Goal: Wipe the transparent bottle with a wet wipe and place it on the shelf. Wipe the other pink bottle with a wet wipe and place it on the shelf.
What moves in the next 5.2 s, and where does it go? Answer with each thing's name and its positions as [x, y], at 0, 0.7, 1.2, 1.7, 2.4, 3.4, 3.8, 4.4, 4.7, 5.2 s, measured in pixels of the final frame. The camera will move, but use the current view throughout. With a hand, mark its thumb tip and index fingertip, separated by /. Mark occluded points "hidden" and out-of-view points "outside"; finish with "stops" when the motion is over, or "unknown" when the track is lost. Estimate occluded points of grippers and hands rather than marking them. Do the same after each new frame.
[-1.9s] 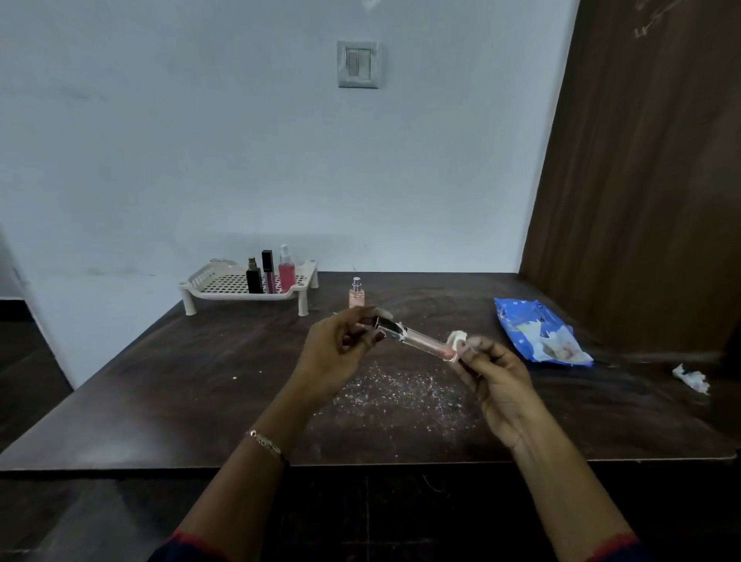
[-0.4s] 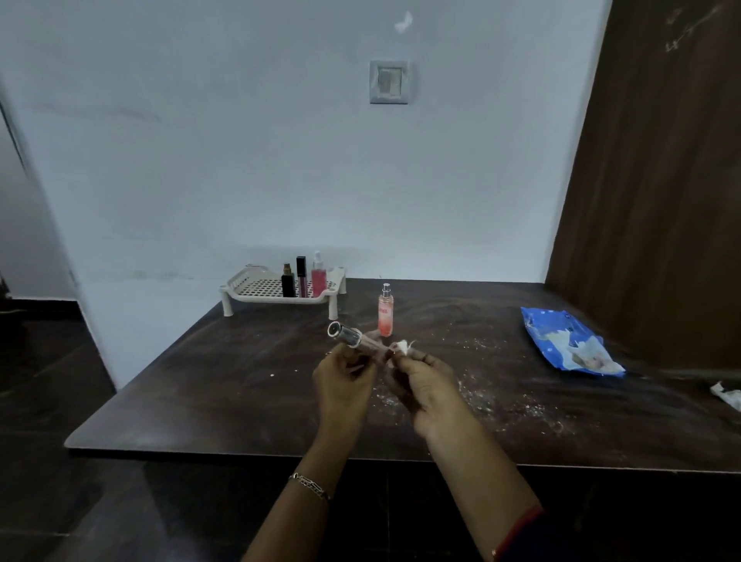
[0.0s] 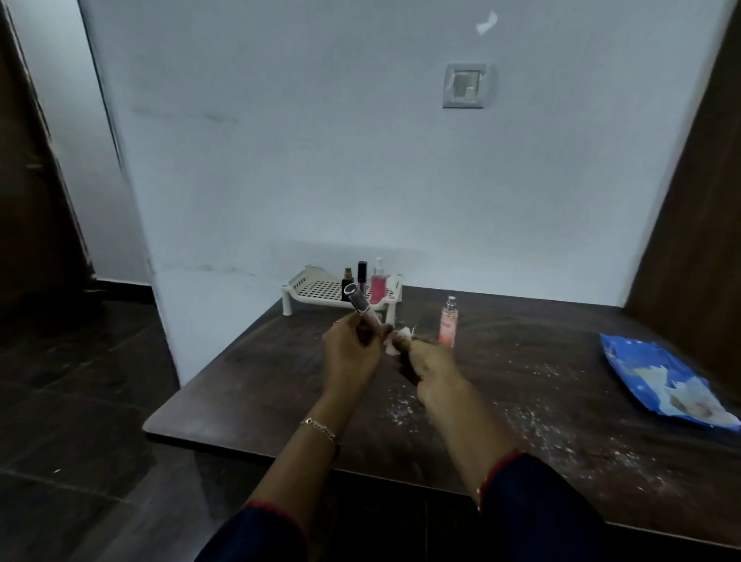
slim transparent bottle with silver cap: [364, 307] [323, 266] [331, 277] stops
peach-pink spray bottle: [448, 324] [448, 324] [448, 324] [448, 324] [448, 324] [448, 324] [449, 329] [490, 376] [528, 404] [529, 408]
small crumpled white wet wipe: [403, 336] [378, 314] [376, 322] [382, 320] [390, 317] [476, 343] [481, 345] [524, 370] [551, 387] [552, 396]
left hand: [389, 329]/[386, 324] [329, 279]/[324, 281] [335, 285]/[325, 292] [338, 280]/[328, 297] [322, 289]/[312, 279] [450, 303]/[449, 282] [456, 306]/[457, 301] [496, 344]/[492, 336] [540, 372]/[537, 365] [553, 375]/[543, 371]
right hand: [388, 339]/[395, 338] [373, 311]/[380, 310] [372, 317]/[379, 318] [378, 318]/[385, 316] [387, 314]/[395, 312] [474, 347]/[483, 337] [479, 346]/[486, 337] [525, 361]/[525, 359] [549, 386]/[554, 376] [544, 402]/[556, 396]

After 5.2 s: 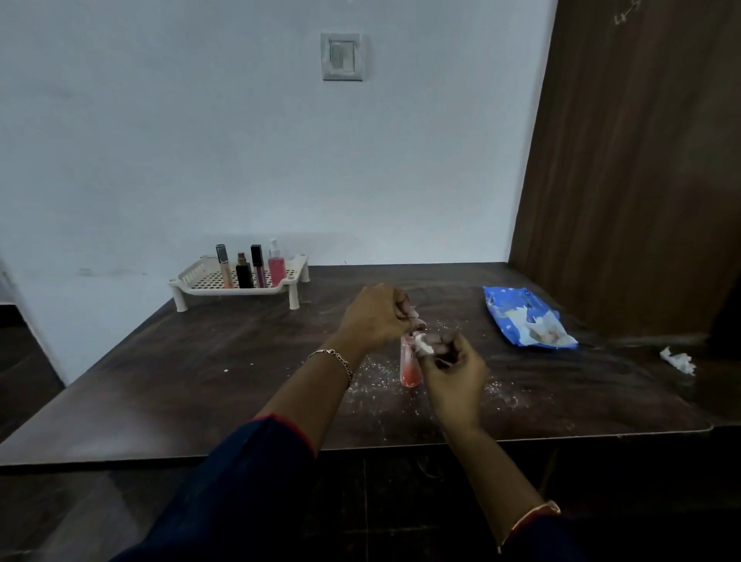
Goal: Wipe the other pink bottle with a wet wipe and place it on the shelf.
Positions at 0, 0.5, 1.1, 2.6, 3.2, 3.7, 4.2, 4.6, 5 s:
peach-pink spray bottle: [409, 359] [408, 360] [411, 353] [394, 351] [392, 354] [387, 352] [386, 356] [382, 349] [379, 349]
small crumpled white wet wipe: [423, 344] [412, 344] [408, 377] [391, 356] [390, 383] [386, 355] [384, 335] [382, 371] [375, 381]
left hand: [423, 326]/[411, 323] [424, 326]/[415, 322] [422, 326]/[415, 321] [399, 315]/[402, 312] [398, 323]/[392, 315] [391, 322]/[389, 313] [388, 321]/[384, 306] [383, 318]/[378, 310] [378, 320]/[376, 310]
right hand: [418, 351]/[425, 343] [415, 346]/[416, 349] [411, 378]/[408, 372] [404, 360]/[391, 352] [397, 387]/[394, 385] [394, 362]/[385, 358] [404, 347]/[389, 338] [393, 373]/[384, 360] [388, 393]/[384, 383]

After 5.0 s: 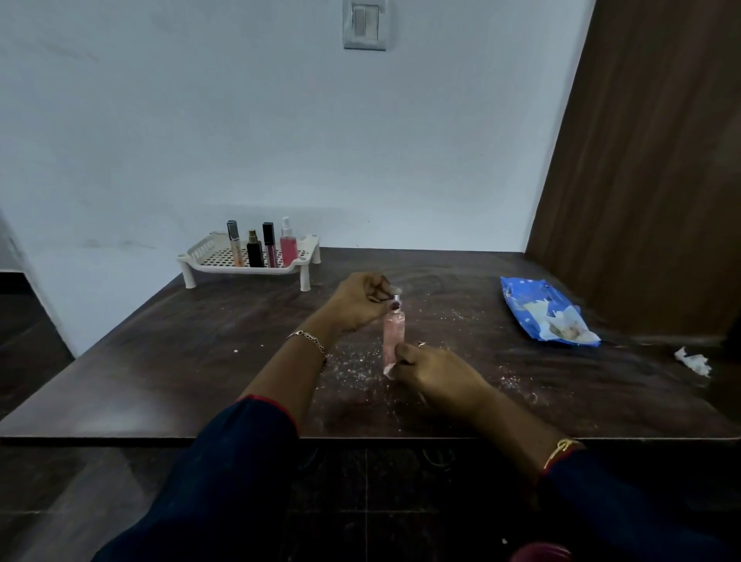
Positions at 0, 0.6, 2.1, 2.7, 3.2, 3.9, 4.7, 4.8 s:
peach-pink spray bottle: [394, 337] [386, 336] [377, 335] [376, 333] [378, 332] [419, 327] [418, 342] [425, 336]
small crumpled white wet wipe: [390, 370] [386, 357] [375, 369] [372, 366] [373, 364] [399, 342] [433, 334] [402, 345]
left hand: [395, 308]/[394, 297] [381, 308]/[379, 299] [376, 307]/[377, 298] [380, 307]/[374, 300] [385, 308]/[383, 298] [385, 357]/[374, 353] stops
right hand: [403, 383]/[399, 372] [399, 366]/[389, 355] [400, 378]/[392, 372] [392, 376]/[382, 367] [386, 375]/[382, 363] [420, 360]/[405, 337] [453, 362]/[435, 326] [428, 366]/[406, 335]

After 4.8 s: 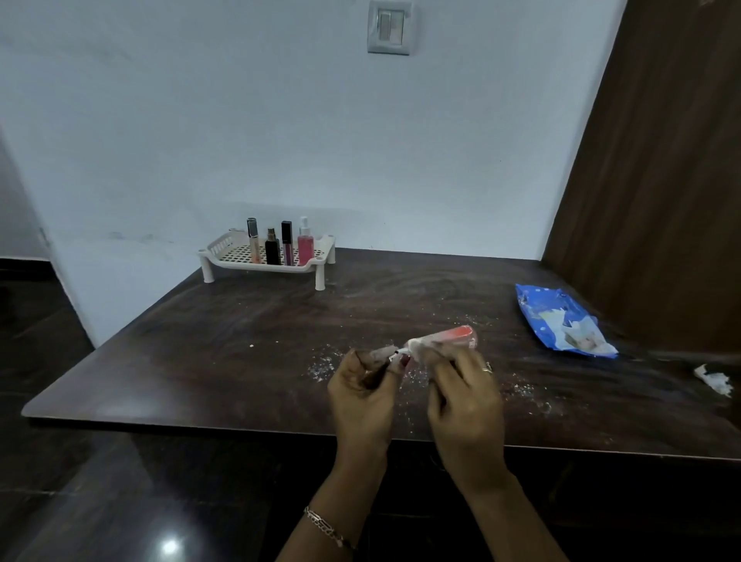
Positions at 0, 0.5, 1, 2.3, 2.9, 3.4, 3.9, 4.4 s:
peach-pink spray bottle: [441, 340] [441, 338] [447, 331] [442, 341] [432, 336] [410, 318] [321, 285] [202, 224]
small crumpled white wet wipe: [418, 348] [419, 345] [428, 337] [444, 346] [458, 328] [411, 328] [322, 316] [265, 276]
left hand: [406, 358]/[396, 355] [401, 354]/[395, 347] [405, 351]/[399, 346] [412, 354]/[403, 350] [405, 350]/[395, 345] [388, 355]/[381, 349] [309, 321]/[313, 319] [186, 215]/[172, 219]
right hand: [443, 370]/[422, 338] [441, 358]/[428, 338] [452, 358]/[432, 332] [458, 364]/[445, 343] [472, 350]/[460, 319] [424, 346]/[415, 326] [317, 322]/[319, 306] [266, 277]/[264, 270]

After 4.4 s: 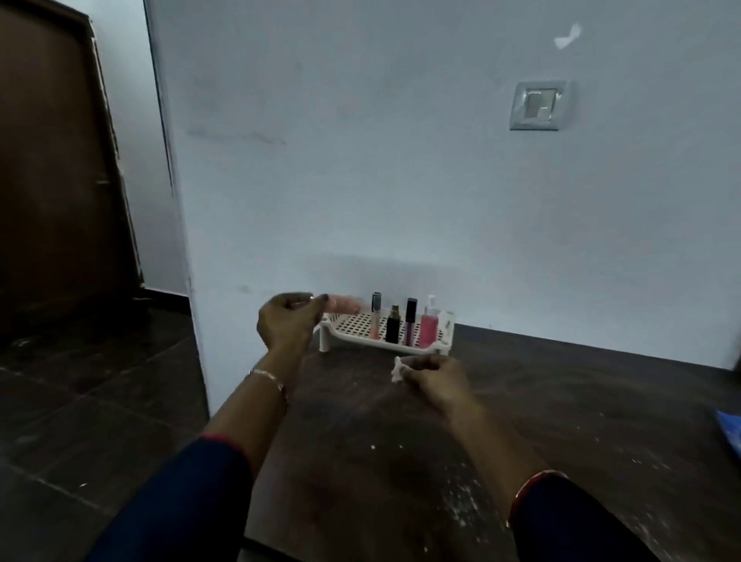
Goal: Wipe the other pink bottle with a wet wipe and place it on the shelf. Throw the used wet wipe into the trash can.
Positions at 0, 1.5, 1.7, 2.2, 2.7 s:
peach-pink spray bottle: [340, 305] [359, 318] [359, 318] [359, 318] hidden
small crumpled white wet wipe: [399, 370] [408, 354] [417, 353] [640, 403] outside
left hand: [328, 296]/[315, 299] [361, 282]/[340, 261] [381, 298]/[368, 283] [633, 407]/[639, 399] outside
right hand: [400, 370]/[399, 363] [410, 355]/[415, 346] [417, 359]/[419, 347] [642, 412]/[651, 408] outside

